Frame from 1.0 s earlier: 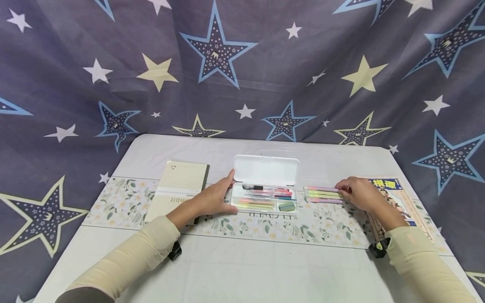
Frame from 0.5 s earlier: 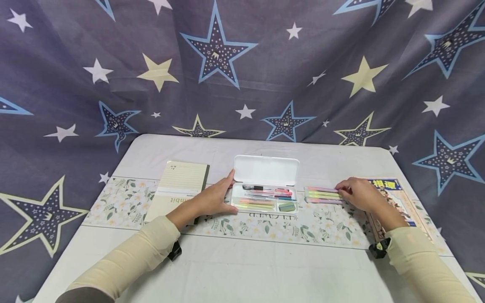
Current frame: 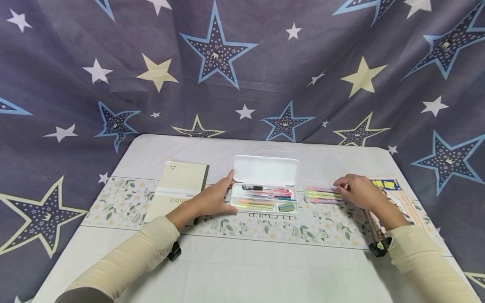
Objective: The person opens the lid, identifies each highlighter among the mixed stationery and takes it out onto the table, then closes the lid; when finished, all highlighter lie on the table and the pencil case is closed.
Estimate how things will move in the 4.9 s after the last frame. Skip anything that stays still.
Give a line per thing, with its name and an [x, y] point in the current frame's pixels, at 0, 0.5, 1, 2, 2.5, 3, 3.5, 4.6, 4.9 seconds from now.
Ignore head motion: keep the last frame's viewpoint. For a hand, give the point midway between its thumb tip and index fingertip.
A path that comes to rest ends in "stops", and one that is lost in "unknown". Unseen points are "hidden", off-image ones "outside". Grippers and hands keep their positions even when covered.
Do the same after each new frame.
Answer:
pink highlighter: [255, 202] [255, 202] [255, 202] [255, 202] [256, 202] [255, 202] [262, 199] [306, 200] [316, 201]
right hand: [330, 187] [310, 189] [291, 192] [266, 201] [261, 205] [262, 204] [271, 200] [315, 201] [324, 203]

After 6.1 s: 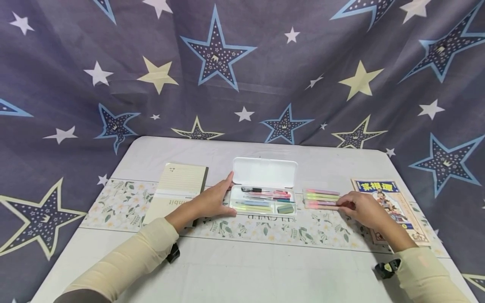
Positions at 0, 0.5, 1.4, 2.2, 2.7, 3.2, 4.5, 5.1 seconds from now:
blue highlighter: [255, 203] [255, 203] [255, 203] [255, 203] [255, 203] [255, 203] [256, 204] [272, 201]
right hand: [332, 207] [323, 205] [289, 200] [263, 206] [263, 207] [261, 205] [264, 205] [279, 202]

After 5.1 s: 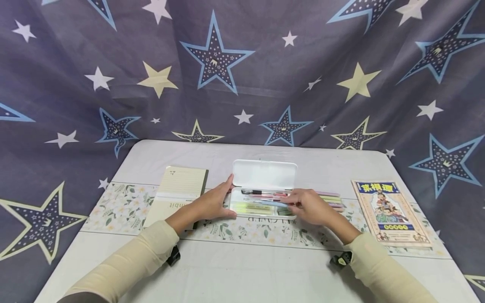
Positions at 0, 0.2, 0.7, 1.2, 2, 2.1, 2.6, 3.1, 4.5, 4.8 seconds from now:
blue highlighter: [272, 203] [280, 203] [301, 203] [319, 207] [326, 213] stops
right hand: [279, 204] [286, 203] [308, 204] [326, 208] [335, 212] [335, 212] [329, 207] [308, 200] [266, 209] [267, 209]

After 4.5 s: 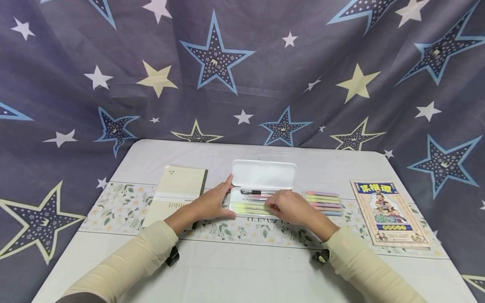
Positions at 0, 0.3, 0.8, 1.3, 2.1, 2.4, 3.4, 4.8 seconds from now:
yellow highlighter: [252, 207] [252, 207] [252, 207] [252, 207] [258, 208] [267, 206] [313, 209] [326, 216]
right hand: [266, 209] [266, 209] [266, 208] [263, 211] [267, 206] [276, 205] [321, 210] [337, 217]

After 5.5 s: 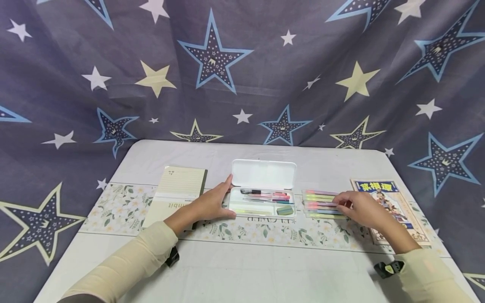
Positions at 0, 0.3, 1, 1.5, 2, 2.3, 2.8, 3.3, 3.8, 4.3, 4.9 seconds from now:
yellow highlighter: [254, 212] [254, 212] [254, 212] [254, 212] [254, 212] [254, 212] [254, 213] [255, 212] [264, 209] [286, 208] [310, 212]
right hand: [328, 206] [316, 203] [285, 208] [268, 209] [263, 216] [262, 216] [261, 214] [262, 212] [272, 208] [294, 208] [318, 212]

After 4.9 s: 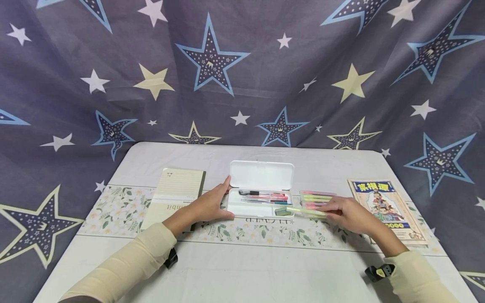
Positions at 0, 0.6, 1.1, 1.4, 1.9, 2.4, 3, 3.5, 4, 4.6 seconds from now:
yellow highlighter: [308, 212] [321, 217] [325, 221] stops
right hand: [315, 212] [331, 218] [335, 221] [335, 220] [334, 215] [324, 201] [304, 188] [293, 171] [287, 166] [288, 172]

